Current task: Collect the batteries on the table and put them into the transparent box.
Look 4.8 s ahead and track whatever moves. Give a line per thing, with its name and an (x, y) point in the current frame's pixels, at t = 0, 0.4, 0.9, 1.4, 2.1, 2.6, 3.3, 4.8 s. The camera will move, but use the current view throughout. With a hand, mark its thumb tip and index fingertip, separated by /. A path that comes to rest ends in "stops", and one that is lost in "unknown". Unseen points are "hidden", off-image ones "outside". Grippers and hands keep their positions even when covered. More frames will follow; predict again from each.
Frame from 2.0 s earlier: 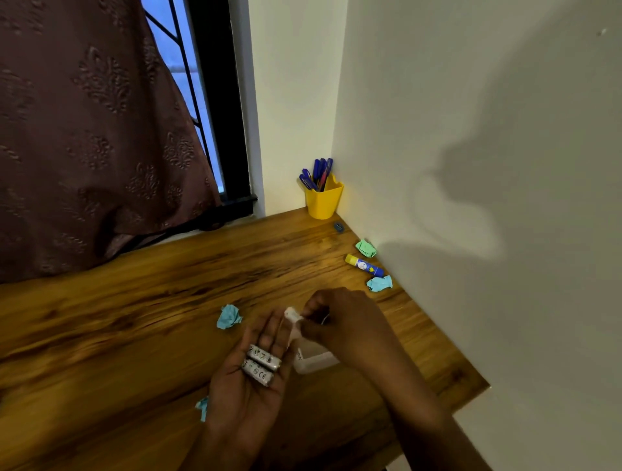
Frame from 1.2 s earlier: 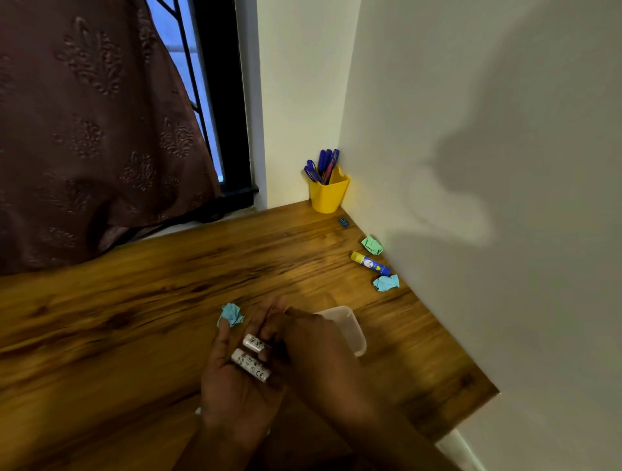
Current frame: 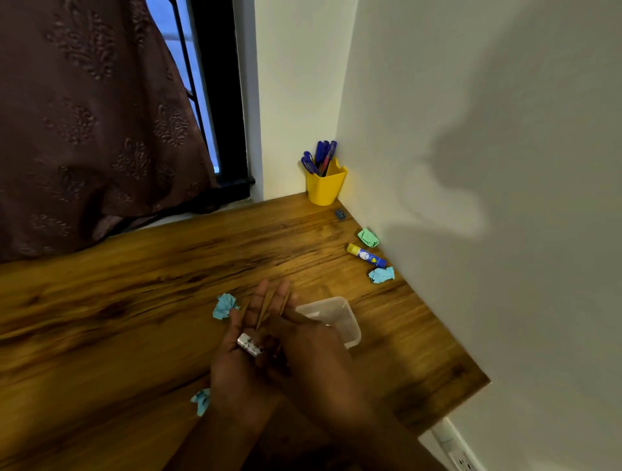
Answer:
white AA battery: (251, 346) (323, 314) (326, 333) (326, 333) hidden hidden hidden hidden
transparent plastic box: (333, 321) (333, 321) (318, 331) (315, 325) hidden hidden hidden (330, 350)
left hand: (236, 307)/(262, 292) (292, 316)/(278, 270) (314, 358)/(295, 304) (310, 345)/(267, 293) unknown
right hand: (253, 344)/(243, 317) (320, 323)/(324, 305) (339, 300)/(336, 286) (344, 306)/(351, 286) outside outside outside (353, 313)/(351, 294)

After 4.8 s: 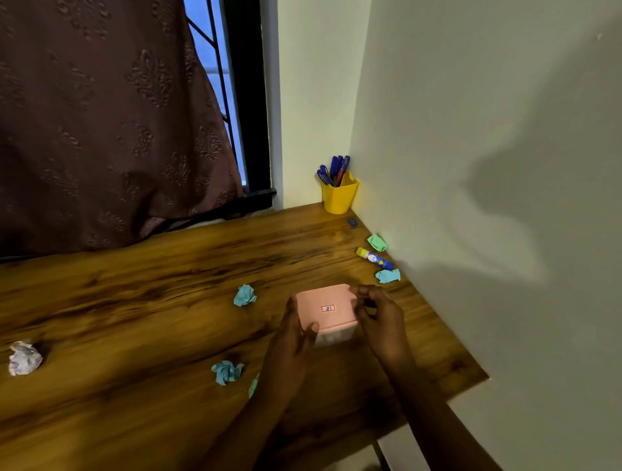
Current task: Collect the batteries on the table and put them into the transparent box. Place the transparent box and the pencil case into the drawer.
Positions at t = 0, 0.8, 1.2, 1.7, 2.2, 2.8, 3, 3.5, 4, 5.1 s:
transparent plastic box: (331, 332) (333, 335) (303, 333) outside outside outside stops
pink box lid: (328, 308) (329, 308) (298, 308) outside outside outside stops
left hand: (319, 319)/(294, 289) (318, 301)/(303, 272) (277, 318)/(260, 292) outside outside outside outside outside unknown
right hand: (355, 303)/(354, 286) (336, 293)/(343, 269) (325, 298)/(326, 279) outside outside outside outside outside outside outside

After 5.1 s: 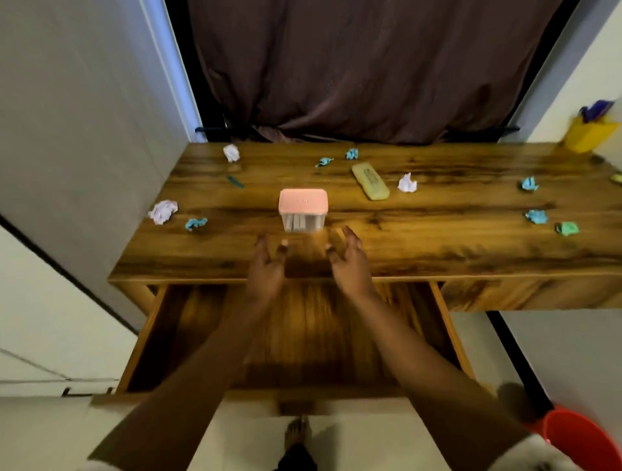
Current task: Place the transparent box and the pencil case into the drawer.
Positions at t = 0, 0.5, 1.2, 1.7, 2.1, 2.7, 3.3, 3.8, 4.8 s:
transparent plastic box: (303, 220) (314, 238) (402, 370) hidden hidden hidden hidden hidden hidden
pink box lid: (303, 201) (313, 216) (403, 355) (426, 358) (423, 371) stops
yellow-green pencil case: (370, 181) (370, 181) (370, 181) (370, 181) (370, 181) (370, 181) (378, 191) (402, 296) (425, 345)
left hand: (285, 241)/(269, 228) (293, 221)/(293, 222) (394, 360)/(377, 343) (360, 374)/(343, 388) (358, 393)/(349, 398) (355, 218)/(351, 201) (360, 185)/(354, 177) (372, 302)/(353, 278) (375, 340)/(370, 317)
right hand: (328, 244)/(343, 225) (329, 221)/(331, 215) (420, 357)/(424, 337) (373, 359)/(370, 327) (388, 368)/(384, 335) (378, 219)/(398, 198) (384, 214)/(396, 195) (419, 324)/(415, 289) (441, 335)/(427, 319)

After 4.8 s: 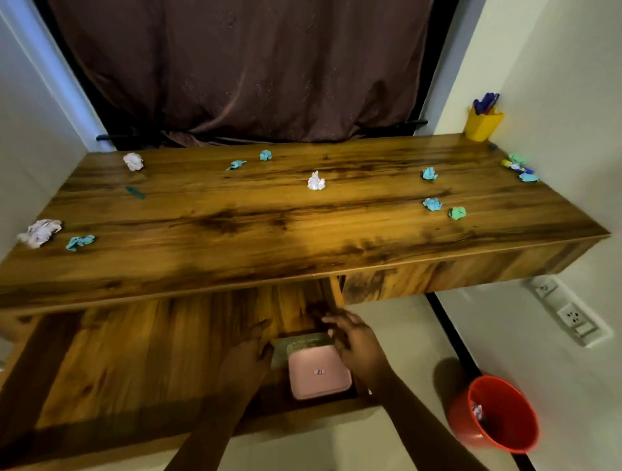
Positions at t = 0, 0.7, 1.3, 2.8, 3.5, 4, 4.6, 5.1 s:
blue and yellow glue stick: (517, 167) (517, 167) (517, 167) (309, 329) (262, 400) hidden hidden hidden
small green cutter: (135, 192) (135, 192) (135, 192) (135, 192) (135, 192) (135, 192) (133, 191) (156, 238)
left hand: (272, 343)/(269, 319) (459, 241)/(460, 230) (495, 185)/(483, 172) (226, 381)/(221, 366) (180, 388)/(181, 375) (51, 315)/(47, 302) (51, 267)/(42, 250) (64, 277)/(38, 261)
right hand: (332, 330)/(321, 315) (498, 246)/(491, 237) (540, 177)/(539, 175) (305, 337)/(302, 297) (251, 383)/(240, 386) (163, 266)/(157, 262) (138, 200)/(146, 191) (176, 241)/(178, 234)

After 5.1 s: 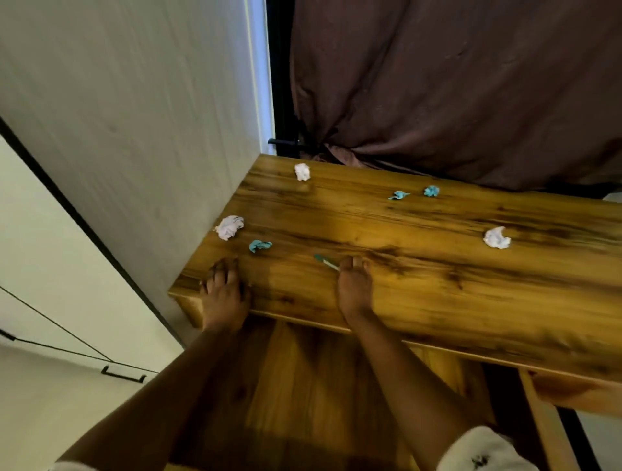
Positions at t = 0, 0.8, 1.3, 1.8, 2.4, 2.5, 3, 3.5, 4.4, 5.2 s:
small green cutter: (328, 262) (417, 466) outside outside stops
small blue sharpener: outside outside outside outside outside outside hidden hidden (618, 452) (419, 448)
left hand: (251, 281)/(232, 258) (392, 451)/(396, 447) outside/(399, 464) (427, 438)/(419, 425) outside outside outside outside (515, 454)/(502, 429) outside/(372, 458)
right hand: (345, 270)/(345, 262) outside outside/(527, 468) outside/(529, 457) outside outside outside outside (618, 461)/(620, 436) (431, 459)/(414, 457)

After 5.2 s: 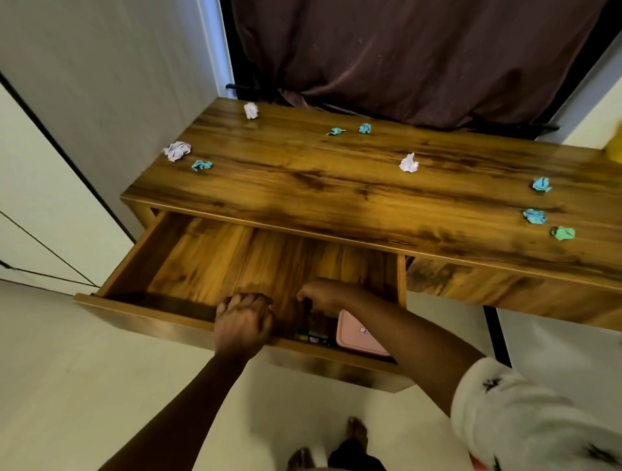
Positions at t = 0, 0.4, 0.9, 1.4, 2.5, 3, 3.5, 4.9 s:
wooden desk drawer: (258, 291) (258, 291) (258, 291) (258, 291) (258, 291) (258, 291) (266, 277) (292, 245)
small blue sharpener: (306, 303) (300, 292) (292, 276) (285, 284) (318, 325) (325, 327) (325, 327) hidden
left hand: (269, 308)/(268, 306) (267, 311)/(265, 309) (275, 308)/(269, 289) (285, 296)/(282, 279) (311, 321)/(313, 316) (288, 314)/(286, 301) (282, 314)/(268, 278) (268, 234)/(269, 201)
right hand: (314, 310)/(304, 311) (309, 309)/(300, 310) (293, 276)/(293, 267) (291, 276)/(290, 269) (384, 320)/(397, 299) (365, 331)/(376, 312) (325, 320)/(348, 288) (344, 257)/(342, 217)

